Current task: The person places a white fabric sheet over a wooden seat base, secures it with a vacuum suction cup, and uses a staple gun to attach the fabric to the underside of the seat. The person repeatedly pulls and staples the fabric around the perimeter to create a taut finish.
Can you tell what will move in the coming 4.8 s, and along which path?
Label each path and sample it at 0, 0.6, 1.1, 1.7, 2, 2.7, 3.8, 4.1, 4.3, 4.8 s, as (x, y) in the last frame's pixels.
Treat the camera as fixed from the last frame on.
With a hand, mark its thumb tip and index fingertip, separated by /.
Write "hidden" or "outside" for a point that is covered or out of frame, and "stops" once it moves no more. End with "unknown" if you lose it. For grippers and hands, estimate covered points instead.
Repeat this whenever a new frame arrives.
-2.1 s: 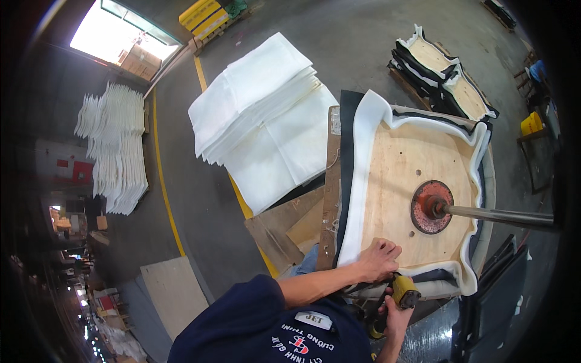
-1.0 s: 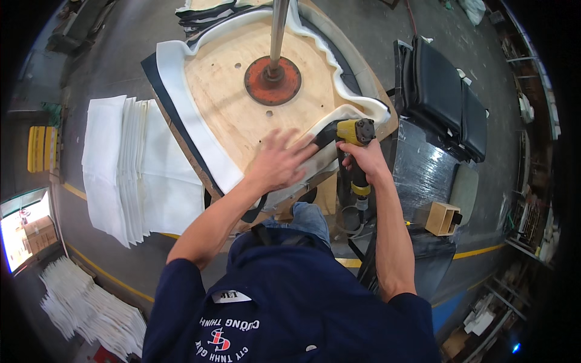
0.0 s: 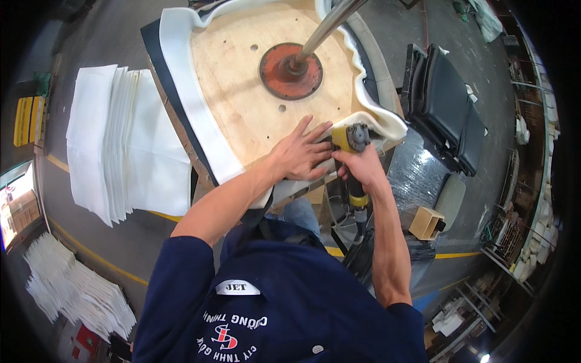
yellow and black pneumatic staple gun: (352, 147) (352, 147) (348, 147) (341, 151) (340, 158) (336, 161) (330, 161) (334, 159) (328, 153) (378, 175)
left hand: (324, 169)/(332, 148) (317, 179)/(328, 155) (322, 175)/(328, 151) (320, 174)/(323, 152) (312, 185)/(319, 158) (308, 185)/(313, 160) (308, 184)/(310, 163) (283, 190)/(287, 166) (272, 194)/(272, 172) (282, 188)/(287, 164)
right hand: (337, 153)/(339, 146) (337, 156)/(337, 152) (333, 156)/(334, 153) (326, 161)/(326, 157) (325, 168)/(325, 162) (319, 170)/(320, 164) (315, 171)/(316, 162) (320, 171)/(324, 154) (324, 167)/(326, 143) (365, 179)/(384, 154)

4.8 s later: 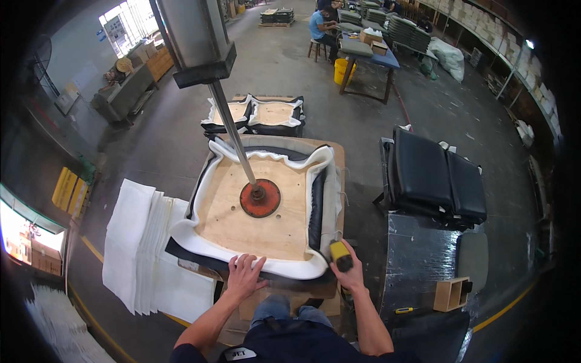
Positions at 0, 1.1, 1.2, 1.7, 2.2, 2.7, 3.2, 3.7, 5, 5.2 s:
yellow and black pneumatic staple gun: (342, 258) (314, 286) (312, 286) (296, 263) (290, 249) (298, 238) (314, 216) (291, 276) (275, 275) (265, 269)
plywood seat base with white padding and black cover: (256, 209) (266, 213) (266, 212) (269, 208) (263, 212) (259, 204) (260, 203) (262, 205) stops
left hand: (267, 281)/(266, 261) (291, 270)/(288, 260) (291, 266)/(287, 257) (286, 251)/(281, 245) (285, 250)/(278, 245) (275, 248)/(273, 237) (258, 277)/(254, 271) (271, 274)/(260, 269) (262, 259)/(248, 256) (262, 257)/(249, 254)
right hand: (332, 264)/(342, 239) (305, 296)/(319, 267) (305, 296)/(318, 266) (292, 275)/(306, 244) (286, 261)/(299, 234) (299, 248)/(305, 228) (313, 230)/(312, 212) (285, 285)/(297, 259) (268, 283)/(279, 257) (261, 280)/(273, 251)

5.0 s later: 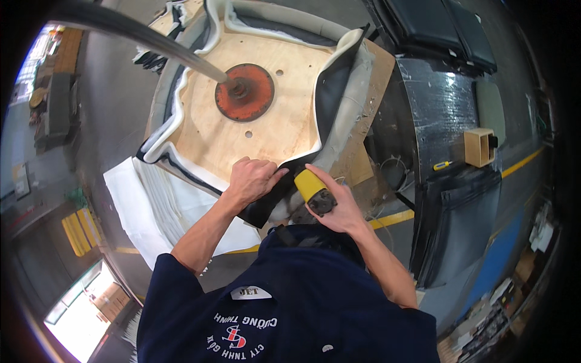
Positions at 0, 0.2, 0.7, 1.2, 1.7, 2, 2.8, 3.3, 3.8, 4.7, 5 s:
yellow and black pneumatic staple gun: (314, 192) (298, 190) (279, 179) (374, 138) (365, 150) (349, 137) (344, 123) (342, 131) (337, 128) (338, 124) (341, 126)
left hand: (285, 173)/(266, 177) (282, 169)/(266, 172) (276, 167)/(263, 170) (269, 164)/(255, 154) (317, 133)/(298, 131) (316, 134)/(303, 137) (309, 135)/(299, 137) (314, 134)/(304, 138) (310, 127)/(303, 135) stops
right hand: (309, 206)/(308, 165) (299, 206)/(296, 161) (284, 195)/(287, 157) (362, 152)/(357, 116) (356, 167)/(348, 132) (338, 152)/(332, 122) (333, 141)/(330, 117) (330, 146)/(326, 113) (326, 143)/(321, 112) (327, 140)/(322, 108) (332, 143)/(322, 108)

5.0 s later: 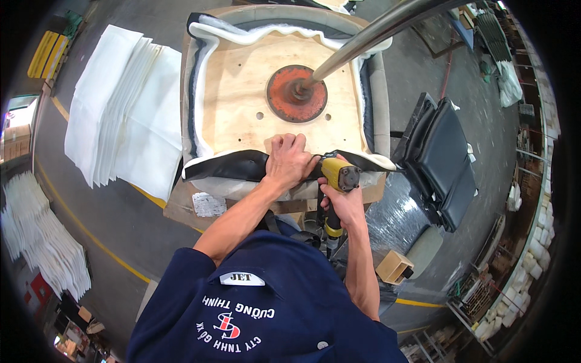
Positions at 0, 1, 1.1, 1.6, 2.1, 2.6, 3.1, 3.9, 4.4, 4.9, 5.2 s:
yellow and black pneumatic staple gun: (339, 182) (337, 183) (336, 183) (347, 189) (340, 184) (337, 181) (341, 194) (335, 186) (342, 200) (336, 188) (331, 182)
left hand: (316, 161)/(304, 161) (313, 162)/(302, 163) (314, 163)/(303, 164) (307, 177)/(298, 165) (312, 165)/(300, 164) (311, 160)/(300, 161) (315, 170)/(301, 163) (310, 163)/(298, 164) (305, 172)/(294, 157) (308, 165)/(295, 162) (307, 163)/(295, 163)
right hand: (323, 188)/(336, 158) (321, 189)/(334, 160) (320, 189)/(333, 160) (330, 194)/(345, 166) (322, 191)/(336, 161) (321, 188)/(333, 157) (324, 199)/(340, 169) (318, 193)/(328, 161) (326, 201)/(343, 172) (319, 193)/(333, 161) (316, 187)/(326, 158)

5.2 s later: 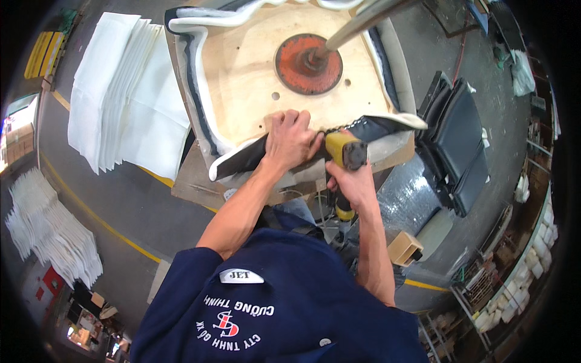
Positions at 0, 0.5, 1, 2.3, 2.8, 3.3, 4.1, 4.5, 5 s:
yellow and black pneumatic staple gun: (346, 159) (341, 161) (349, 175) (343, 176) (337, 167) (327, 189) (338, 172) (335, 164) (331, 172)
left hand: (320, 138)/(307, 138) (317, 135)/(305, 136) (315, 137)/(301, 129) (313, 139)/(299, 133) (315, 140)/(302, 138) (305, 134)/(301, 127) (309, 142)/(303, 136) (310, 138)/(306, 133) (306, 143)/(304, 136)
right hand: (330, 165)/(340, 134) (324, 168)/(336, 134) (333, 179)/(350, 146) (326, 183)/(344, 148) (319, 175)/(332, 140) (313, 195)/(334, 163) (318, 178)/(334, 143) (315, 169)/(333, 139) (311, 176)/(329, 144)

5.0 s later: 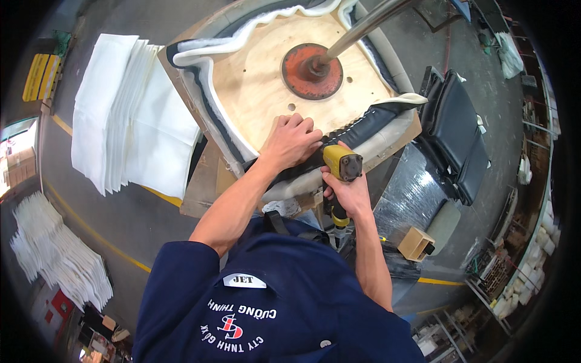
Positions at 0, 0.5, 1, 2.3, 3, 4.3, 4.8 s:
yellow and black pneumatic staple gun: (342, 170) (345, 170) (338, 168) (346, 188) (340, 167) (346, 220) (349, 198)
plywood seat base with white padding and black cover: (299, 82) (300, 79) (298, 85) (300, 89) (293, 88) (313, 92) (312, 88)
left hand: (316, 145)/(314, 139) (314, 141)/(310, 133) (317, 145)/(312, 137) (251, 117)/(248, 117) (247, 122)/(244, 124) (284, 169)/(288, 143) (312, 164)/(309, 154)
right hand: (325, 175)/(338, 144) (328, 175)/(342, 144) (323, 174)/(332, 144) (330, 196)/(343, 164) (322, 175)/(333, 143) (332, 228)/(348, 200) (335, 205)/(354, 178)

